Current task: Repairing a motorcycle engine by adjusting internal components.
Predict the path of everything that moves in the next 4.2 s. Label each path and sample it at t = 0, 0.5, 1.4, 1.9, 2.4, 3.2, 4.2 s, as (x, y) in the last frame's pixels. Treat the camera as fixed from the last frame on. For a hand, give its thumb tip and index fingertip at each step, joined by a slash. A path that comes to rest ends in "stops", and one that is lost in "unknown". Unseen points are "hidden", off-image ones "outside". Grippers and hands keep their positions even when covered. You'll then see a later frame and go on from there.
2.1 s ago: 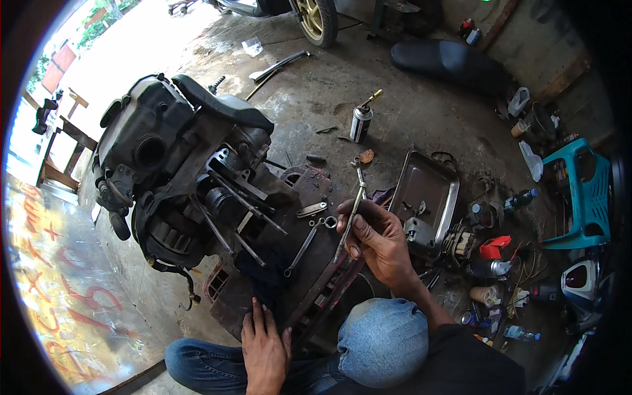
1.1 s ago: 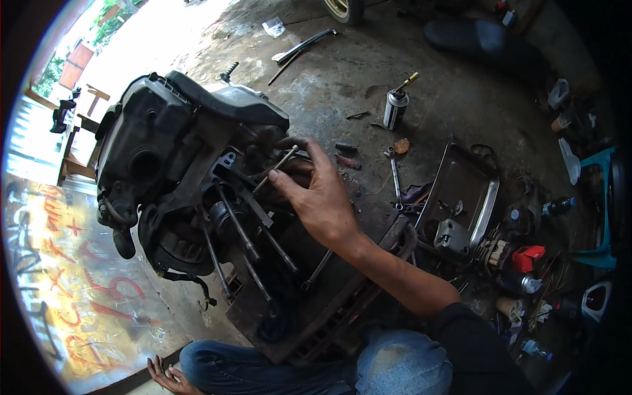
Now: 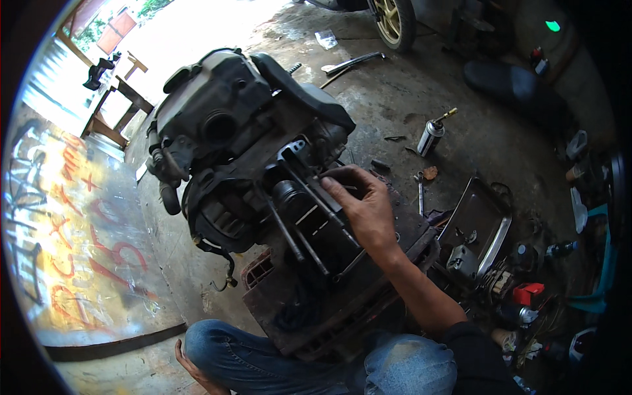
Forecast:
long steel bolt: (309, 212) (299, 213) (280, 213) (288, 212) (289, 214) (283, 214) (283, 214)
steel socket: hidden hidden (392, 239) (385, 279) hidden hidden hidden
right hand: (325, 182)/(323, 177) (317, 189)/(321, 181) (398, 251)/(403, 224) (399, 286)/(411, 249) (266, 250)/(268, 235) (384, 252)/(384, 214) (323, 204)/(323, 200)

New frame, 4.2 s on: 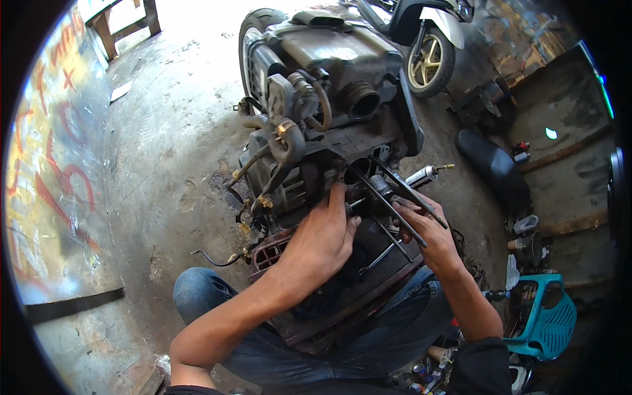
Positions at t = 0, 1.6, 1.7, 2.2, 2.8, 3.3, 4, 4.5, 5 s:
left hand: (354, 220)/(340, 196) (368, 216)/(351, 199) (368, 215)/(352, 199) (370, 217)/(359, 199) (370, 221)/(359, 201) (352, 211)/(359, 201) (337, 195)/(361, 201) (347, 195)/(363, 198) (345, 190)/(356, 192)

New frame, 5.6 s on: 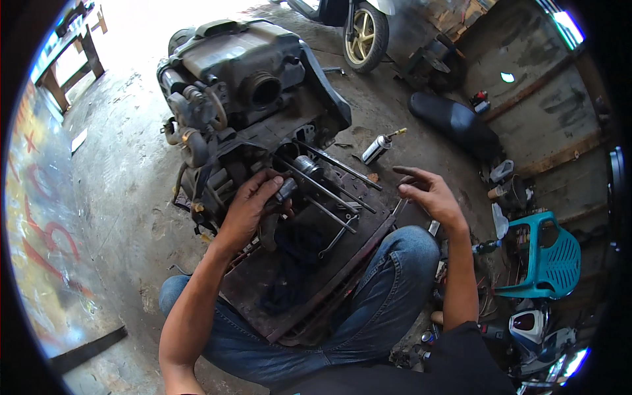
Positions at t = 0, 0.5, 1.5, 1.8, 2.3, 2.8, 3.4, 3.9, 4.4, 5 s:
flat metal plate with hole: (351, 205) (347, 219) (335, 264) (276, 231) (288, 227) hidden hidden hidden hidden hidden
right hand: (401, 190)/(395, 172) (364, 211)/(352, 198) (359, 259)/(350, 252) (297, 236)/(283, 233) (295, 224)/(285, 222) (302, 218)/(293, 216) (295, 218)/(285, 217) (296, 217)/(286, 214) (331, 199)/(330, 176) (306, 208)/(320, 175)

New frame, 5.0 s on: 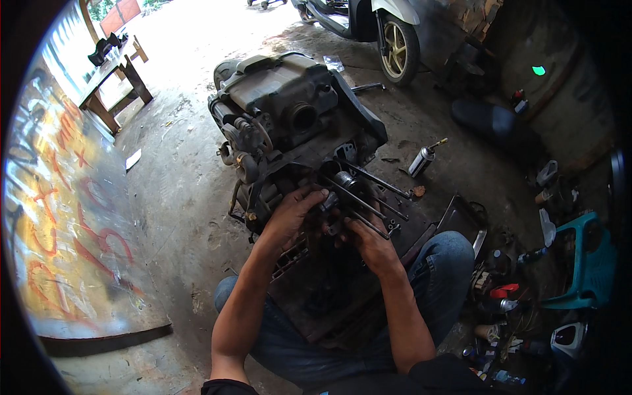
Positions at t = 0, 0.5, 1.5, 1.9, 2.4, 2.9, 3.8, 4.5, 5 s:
left hand: (323, 192)/(330, 193) (322, 191)/(330, 193) (324, 192)/(330, 192) (323, 192)/(329, 193) (322, 192)/(328, 192) (323, 193)/(330, 193) (319, 193)/(325, 193) (289, 214)/(288, 214) (291, 227)/(288, 230)
right hand: (348, 218)/(362, 188) (343, 216)/(355, 193) (334, 221)/(346, 200) (338, 222)/(338, 213) (338, 222)/(329, 215) (379, 201)/(373, 193) (364, 183)/(357, 177) (354, 195)/(348, 188) (355, 195)/(347, 186)

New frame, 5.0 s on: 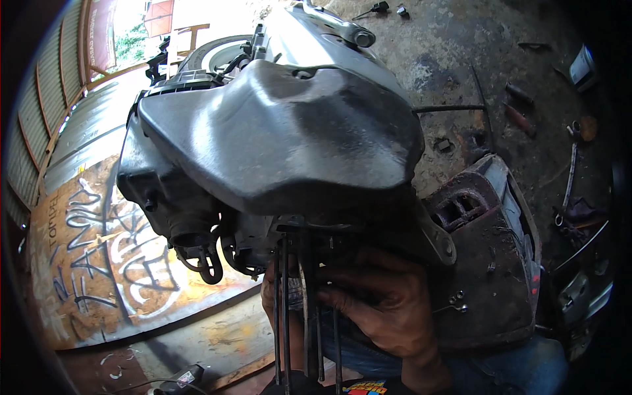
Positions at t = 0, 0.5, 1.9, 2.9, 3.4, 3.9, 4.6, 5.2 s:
left hand: (287, 289)/(305, 272) (286, 291)/(305, 275) (291, 267)/(311, 251) (307, 263)/(324, 253) (312, 263)/(334, 253) (299, 261)/(333, 247) (340, 313)/(358, 296) (313, 288)/(329, 273)
right hand: (328, 297)/(323, 274) (325, 295)/(315, 273) (330, 280)/(333, 263) (400, 296)/(409, 276) (384, 273)/(377, 255) (391, 267)/(384, 252) (386, 315)/(386, 306) (393, 307)/(417, 287)

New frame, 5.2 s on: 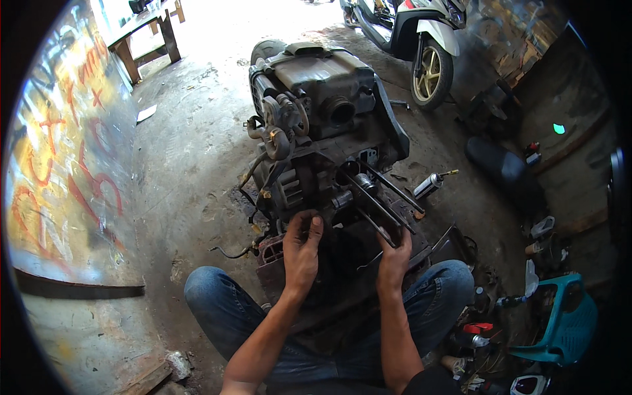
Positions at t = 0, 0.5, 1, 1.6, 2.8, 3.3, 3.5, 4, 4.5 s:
left hand: (321, 219)/(323, 217) (322, 211)/(325, 207) (337, 212)/(327, 205) (185, 267)/(196, 248) (327, 172)/(322, 159) (314, 187)/(312, 181) (300, 187)/(300, 185) (168, 205)/(168, 205) (315, 217)/(315, 210)
right hand: (376, 229)/(389, 213) (359, 215)/(381, 188) (378, 214)/(395, 192) (401, 216)/(387, 217) (448, 249)/(457, 240) (434, 254)/(440, 245) (419, 245)/(421, 233) (365, 213)/(387, 197) (355, 212)/(371, 194)

